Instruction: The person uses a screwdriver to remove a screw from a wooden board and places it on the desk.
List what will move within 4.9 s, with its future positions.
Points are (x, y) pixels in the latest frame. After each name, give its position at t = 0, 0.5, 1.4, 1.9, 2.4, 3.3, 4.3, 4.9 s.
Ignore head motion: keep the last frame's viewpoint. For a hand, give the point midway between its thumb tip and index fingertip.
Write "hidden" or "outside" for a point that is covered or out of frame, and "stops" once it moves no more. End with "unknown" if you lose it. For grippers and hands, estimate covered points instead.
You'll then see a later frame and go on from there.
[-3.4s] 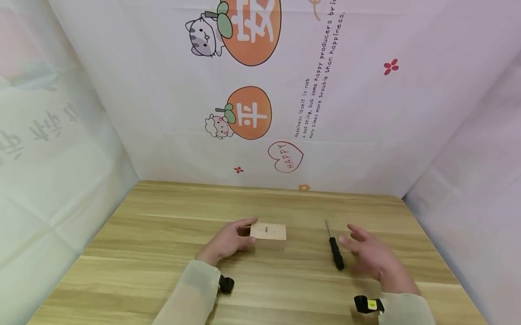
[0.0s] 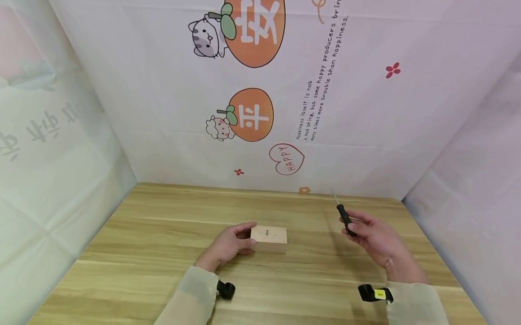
black-handled screwdriver: (344, 215) (349, 216) (352, 211) (321, 197) (298, 197) (279, 205) (273, 209) (272, 209)
right hand: (352, 217) (368, 210) (378, 195) (343, 178) (316, 178) (289, 186) (280, 191) (278, 193)

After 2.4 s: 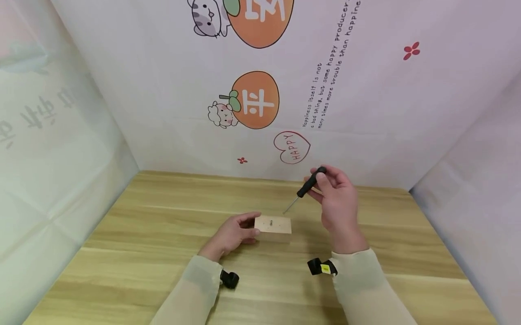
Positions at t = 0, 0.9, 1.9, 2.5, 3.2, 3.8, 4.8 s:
black-handled screwdriver: (304, 190) (285, 198) (278, 201) stops
right hand: (324, 170) (295, 178) (286, 183) (284, 185) stops

